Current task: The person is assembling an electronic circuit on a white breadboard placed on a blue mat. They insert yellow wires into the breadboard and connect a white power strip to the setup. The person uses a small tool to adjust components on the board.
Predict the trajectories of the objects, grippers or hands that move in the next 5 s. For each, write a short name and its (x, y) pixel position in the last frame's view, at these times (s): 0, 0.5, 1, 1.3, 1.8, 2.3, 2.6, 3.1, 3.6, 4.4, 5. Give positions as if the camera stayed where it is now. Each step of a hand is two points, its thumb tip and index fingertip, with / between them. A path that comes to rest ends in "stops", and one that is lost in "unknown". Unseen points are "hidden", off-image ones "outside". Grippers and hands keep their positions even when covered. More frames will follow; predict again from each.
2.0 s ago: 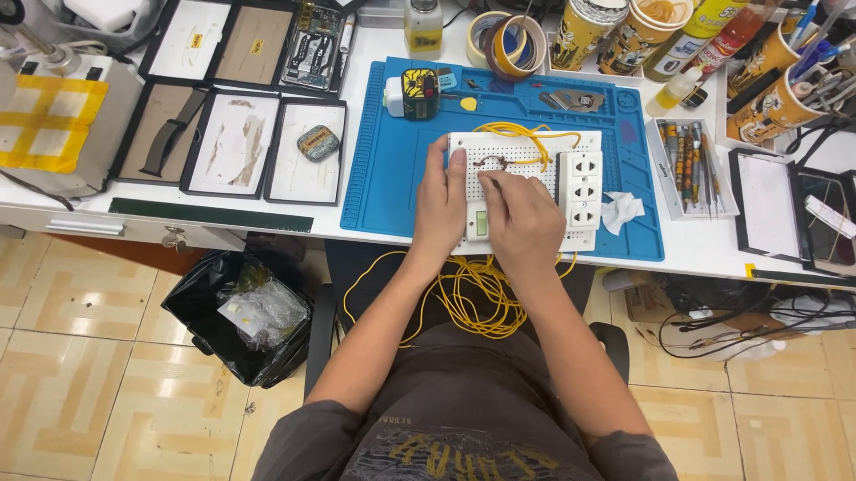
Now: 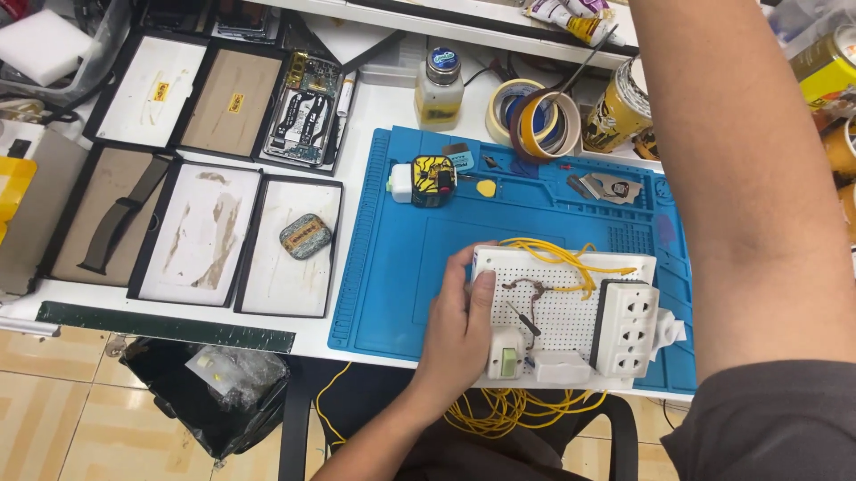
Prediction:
white perforated circuit board with sockets and yellow wires: (559, 318) (561, 323) (560, 331) (560, 334) (566, 333) (563, 338) (563, 337) (561, 335) (557, 340) (556, 342) (558, 349)
left hand: (487, 275)/(496, 250) (490, 278)/(496, 248) (489, 285)/(487, 249) (479, 290)/(478, 251) (484, 294)/(480, 255) (484, 299)/(479, 258) (488, 298)/(482, 257) (488, 297)/(478, 253) (494, 299)/(475, 257) (481, 294)/(469, 254) (480, 306)/(470, 263)

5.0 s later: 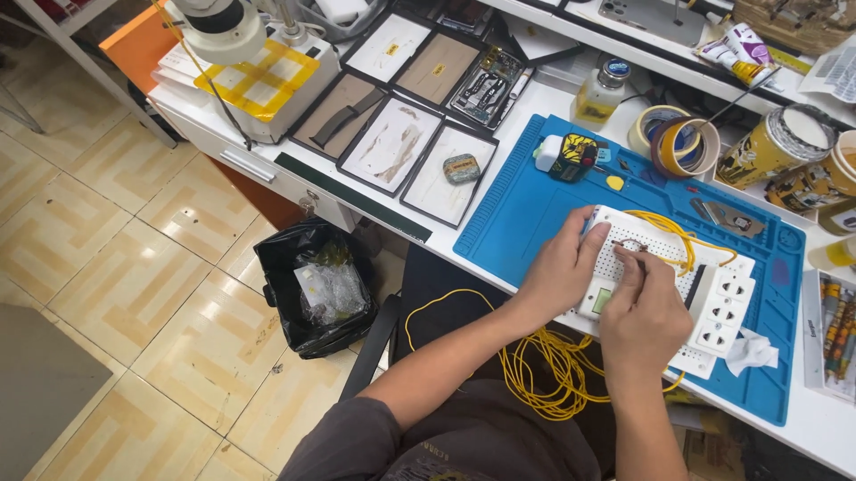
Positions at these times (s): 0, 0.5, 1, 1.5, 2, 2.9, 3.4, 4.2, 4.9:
right hand: (639, 251)/(635, 254) (633, 249)/(630, 255) (654, 255)/(646, 255) (643, 256)/(637, 252) (635, 254)/(630, 250) (624, 249)/(621, 254) stops

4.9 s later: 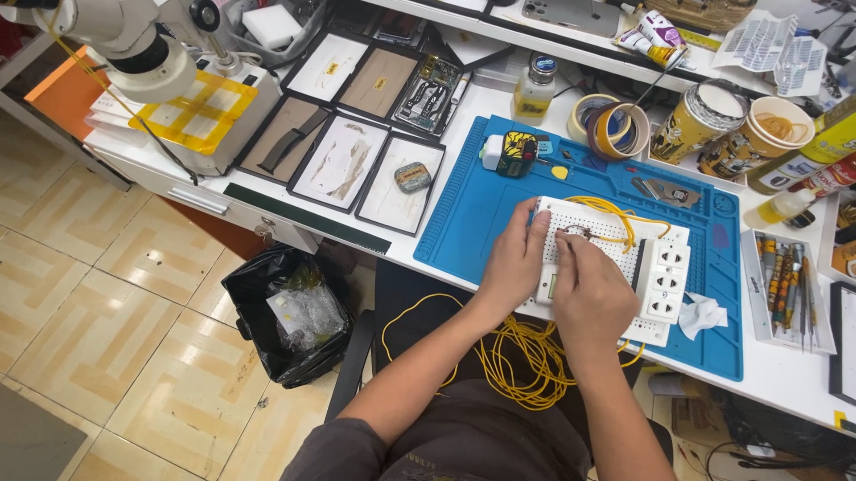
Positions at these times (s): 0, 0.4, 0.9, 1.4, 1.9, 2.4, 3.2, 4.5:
white perforated circuit board with sockets and yellow wires: (606, 269) (604, 270) (608, 271) (580, 256) (575, 263) (575, 263) (580, 263) (585, 261)
left hand: (547, 212)/(547, 203) (551, 213)/(548, 204) (554, 213)/(543, 201) (547, 231)/(546, 203) (546, 237)/(549, 205) (543, 235)/(550, 203) (544, 228)/(554, 207) (549, 223)/(555, 207)
right hand: (561, 234)/(565, 240) (563, 236)/(565, 240) (568, 236)/(573, 240) (583, 231)/(583, 235) (593, 234)/(589, 230) (594, 237)/(583, 234) (596, 238)/(590, 236) (593, 226)/(589, 232)

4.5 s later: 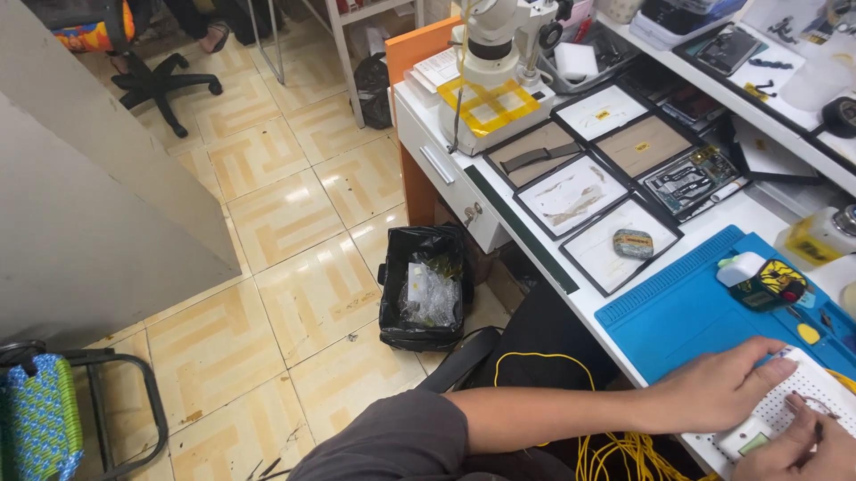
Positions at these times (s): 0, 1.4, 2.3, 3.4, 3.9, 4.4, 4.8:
white perforated circuit board with sockets and yellow wires: (802, 425) (780, 418) (846, 460) (845, 459) (843, 464) stops
left hand: (788, 360)/(785, 350) (776, 363)/(791, 352) (797, 359)/(799, 346) (806, 360)/(792, 338) (808, 353)/(782, 331) (803, 354)/(785, 335) (804, 355)/(787, 339)
right hand: (811, 399)/(797, 402) (819, 409)/(798, 399) (839, 411)/(827, 405) (796, 390)/(796, 395) (791, 386)/(794, 394) stops

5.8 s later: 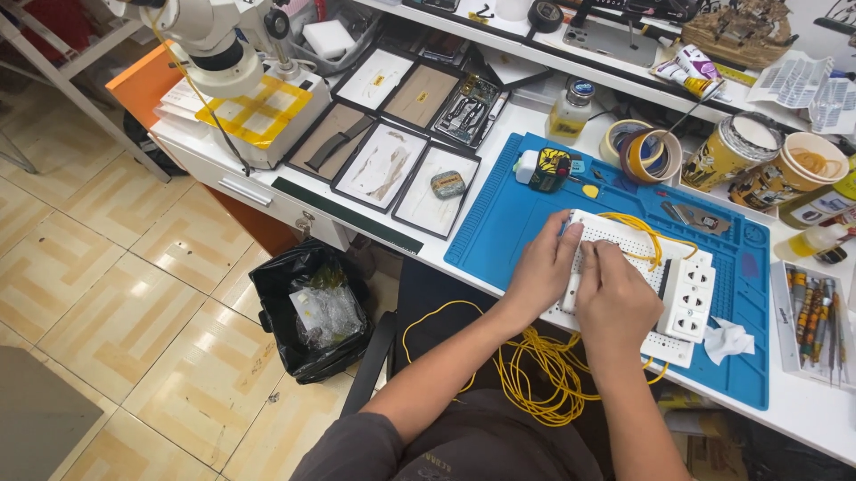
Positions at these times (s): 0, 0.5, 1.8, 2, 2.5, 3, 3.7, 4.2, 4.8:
right hand: (593, 242)/(595, 252) (593, 242)/(596, 251) (633, 366)/(606, 351) outside/(573, 446) (664, 469)/(623, 414) (636, 259)/(633, 255) (613, 248)/(610, 244) (597, 245)/(595, 244) (590, 242)/(589, 251)

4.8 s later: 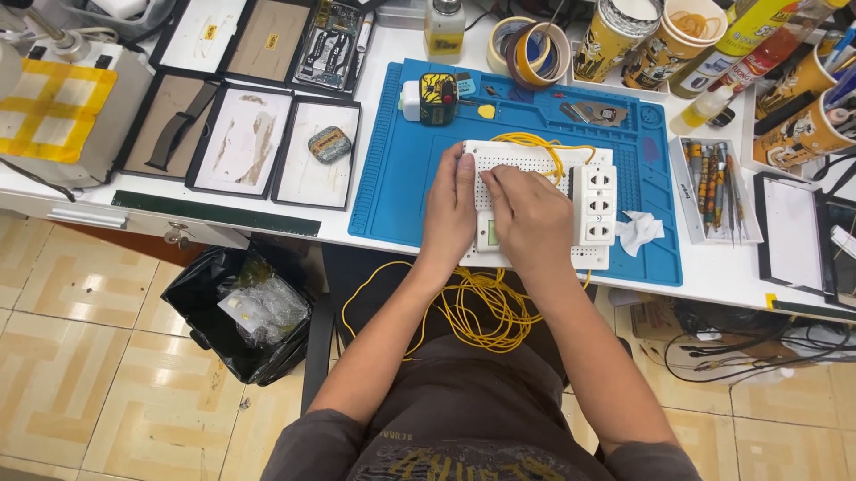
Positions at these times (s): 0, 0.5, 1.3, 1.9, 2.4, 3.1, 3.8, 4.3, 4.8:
right hand: (488, 172)/(490, 181) (492, 172)/(496, 173) (483, 175)/(488, 172) (491, 174)/(493, 176) (499, 177)/(494, 176) (473, 184)/(477, 184) stops

